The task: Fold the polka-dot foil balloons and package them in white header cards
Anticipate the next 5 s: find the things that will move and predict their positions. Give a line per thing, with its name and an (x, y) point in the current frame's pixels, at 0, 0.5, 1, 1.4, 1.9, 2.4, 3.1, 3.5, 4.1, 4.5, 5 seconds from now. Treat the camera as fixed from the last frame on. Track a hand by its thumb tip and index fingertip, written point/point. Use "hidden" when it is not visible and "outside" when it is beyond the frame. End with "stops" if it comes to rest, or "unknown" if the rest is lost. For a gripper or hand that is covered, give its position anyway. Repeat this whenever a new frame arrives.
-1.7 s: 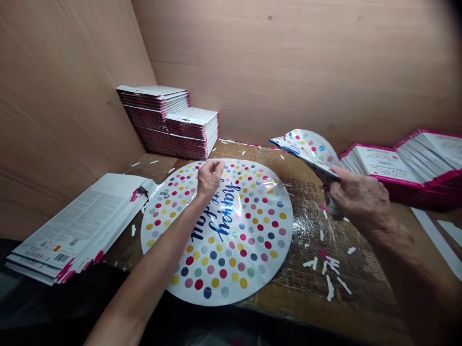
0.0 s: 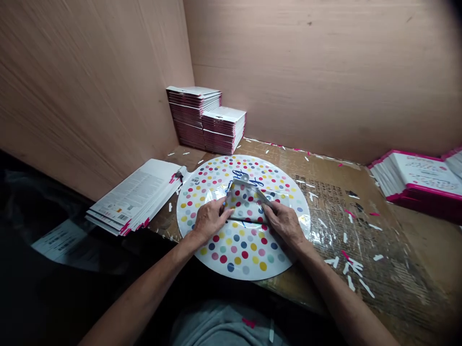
polka-dot foil balloon: (246, 203) (255, 202) (253, 212) (256, 202) (256, 204) (247, 233) (268, 239) (291, 252) (259, 244) (246, 228) (251, 234)
white header card: (135, 189) (135, 189) (135, 189) (135, 189) (135, 189) (135, 189) (162, 187) (237, 214) (225, 197) (221, 190) (221, 189)
left hand: (231, 211)/(230, 204) (235, 208)/(233, 196) (233, 218)/(248, 219) (249, 195)/(239, 204) (249, 194)/(239, 192) (232, 200)/(230, 196) (166, 185)/(166, 189) (233, 226)/(235, 216) (229, 220)/(230, 223) (225, 204)/(225, 210) (224, 207)/(221, 205)
right hand: (264, 205)/(270, 218) (246, 213)/(245, 206) (274, 226)/(264, 225) (273, 196)/(277, 204) (258, 192)/(260, 189) (240, 211)/(252, 220) (266, 217)/(273, 226) (285, 230)/(295, 240) (258, 221)/(263, 227) (246, 212)/(249, 205) (246, 213)/(246, 209)

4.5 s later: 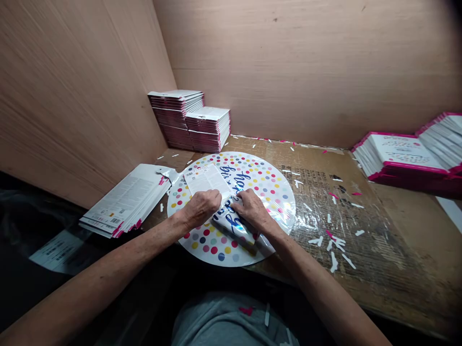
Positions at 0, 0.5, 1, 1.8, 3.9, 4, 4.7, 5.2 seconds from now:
polka-dot foil balloon: (235, 220) (240, 225) (225, 213) (240, 215) hidden hidden hidden hidden
white header card: (208, 186) (209, 186) (202, 181) (208, 192) (236, 196) (250, 212) (275, 237) (277, 236)
left hand: (213, 200)/(214, 205) (214, 203)/(211, 202) (205, 194)/(206, 198) (209, 208)/(209, 204) (223, 194)/(254, 206) (231, 199)/(236, 221) (274, 237)/(275, 223) (275, 236)/(276, 220)
right hand: (234, 205)/(237, 198) (233, 206)/(233, 202) (225, 198)/(230, 192) (231, 205)/(241, 207) unknown

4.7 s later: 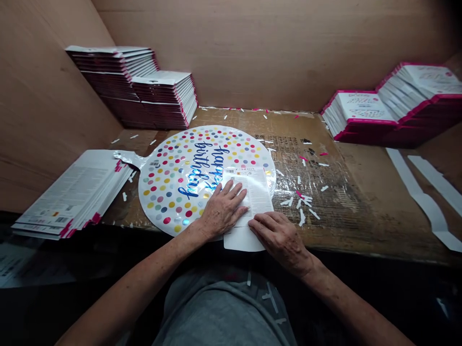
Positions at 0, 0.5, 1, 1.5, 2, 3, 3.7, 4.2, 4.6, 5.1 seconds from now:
white header card: (248, 207) (251, 205) (247, 199) (254, 198) (212, 167) (90, 40) (90, 40) (90, 40) (103, 53) (108, 41)
polka-dot foil balloon: (206, 173) (206, 173) (206, 173) (206, 173) (206, 173) (200, 171) (211, 168) (199, 151) (195, 145) (182, 145)
left hand: (246, 207)/(247, 193) (248, 206)/(248, 191) (242, 241)/(240, 235) (245, 218)/(230, 202) (211, 181)/(209, 180) (96, 66)/(98, 78) (186, 196)/(187, 185) (104, 108)/(110, 116) (70, 40)/(80, 55) (75, 38)/(83, 63)
right hand: (254, 228)/(250, 227) (267, 258)/(275, 252) (262, 235)/(258, 232) (268, 236)/(261, 228) (218, 192)/(222, 192) (203, 184)/(193, 180) (146, 177)/(153, 175) (146, 174)/(155, 174) (164, 162)/(169, 170) (114, 83)/(111, 83)

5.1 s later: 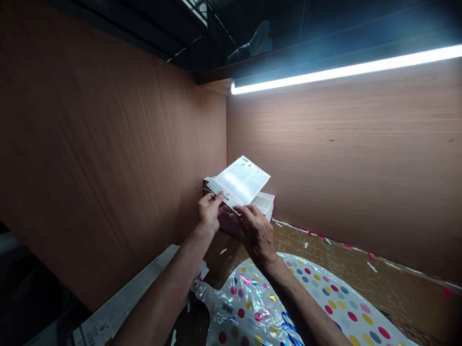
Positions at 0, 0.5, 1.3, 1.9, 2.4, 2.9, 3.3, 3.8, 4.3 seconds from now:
white header card: (240, 183) (244, 189) (228, 178) stops
polka-dot foil balloon: (289, 317) (289, 317) outside outside outside outside outside outside outside
left hand: (227, 188)/(221, 196) (228, 203)/(227, 206) (212, 266)/(213, 271) outside (222, 279)/(222, 274) (221, 272)/(223, 281) (223, 278)/(223, 264) (272, 265)/(275, 245) (284, 275)/(297, 263)
right hand: (236, 217)/(233, 213) (234, 210)/(236, 213) (237, 314)/(240, 332) unknown

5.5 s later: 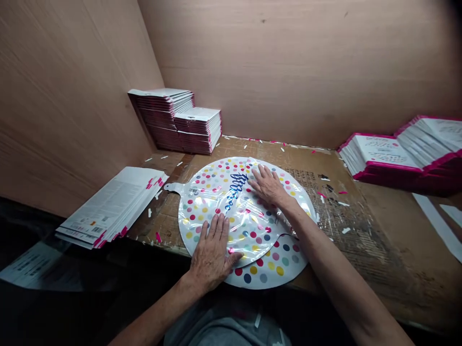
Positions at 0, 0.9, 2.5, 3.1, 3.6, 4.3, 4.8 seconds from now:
polka-dot foil balloon: (249, 213) (269, 217) (267, 183) (261, 186) (277, 181) (258, 195) (253, 204)
left hand: (241, 253)/(228, 221) (258, 193)/(250, 197) (241, 184)/(237, 185) (254, 181)/(247, 169) (253, 176)/(243, 167) (232, 194)/(227, 195) (235, 180)/(224, 165)
right hand: (250, 182)/(251, 171) (216, 275)/(214, 251) (288, 184)/(290, 196) (281, 196)/(282, 180) (317, 186)/(305, 177) (272, 219)/(267, 215) (249, 235)/(242, 220)

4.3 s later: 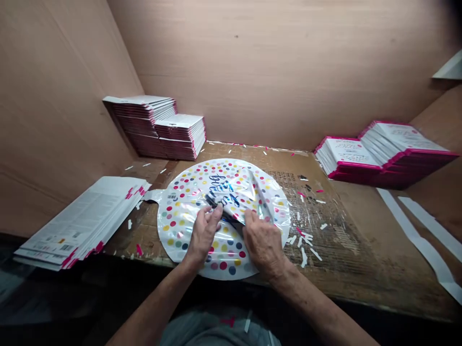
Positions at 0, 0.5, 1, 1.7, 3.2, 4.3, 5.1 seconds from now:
polka-dot foil balloon: (242, 200) (239, 209) (233, 206) (227, 220) (228, 203) (218, 217) (233, 236)
white header card: (83, 216) (83, 216) (83, 216) (83, 216) (83, 216) (83, 216) (94, 212)
left hand: (216, 200)/(213, 201) (220, 186)/(209, 171) (216, 214)/(225, 199) (204, 235)/(216, 227) (207, 211)/(215, 204) (209, 195)/(206, 189) (110, 208)/(106, 214)
right hand: (256, 222)/(252, 218) (235, 240)/(229, 225) (232, 236)/(227, 232) (248, 234)/(236, 221) (243, 203)/(241, 206) (214, 203)/(216, 197) (226, 215)/(236, 221)

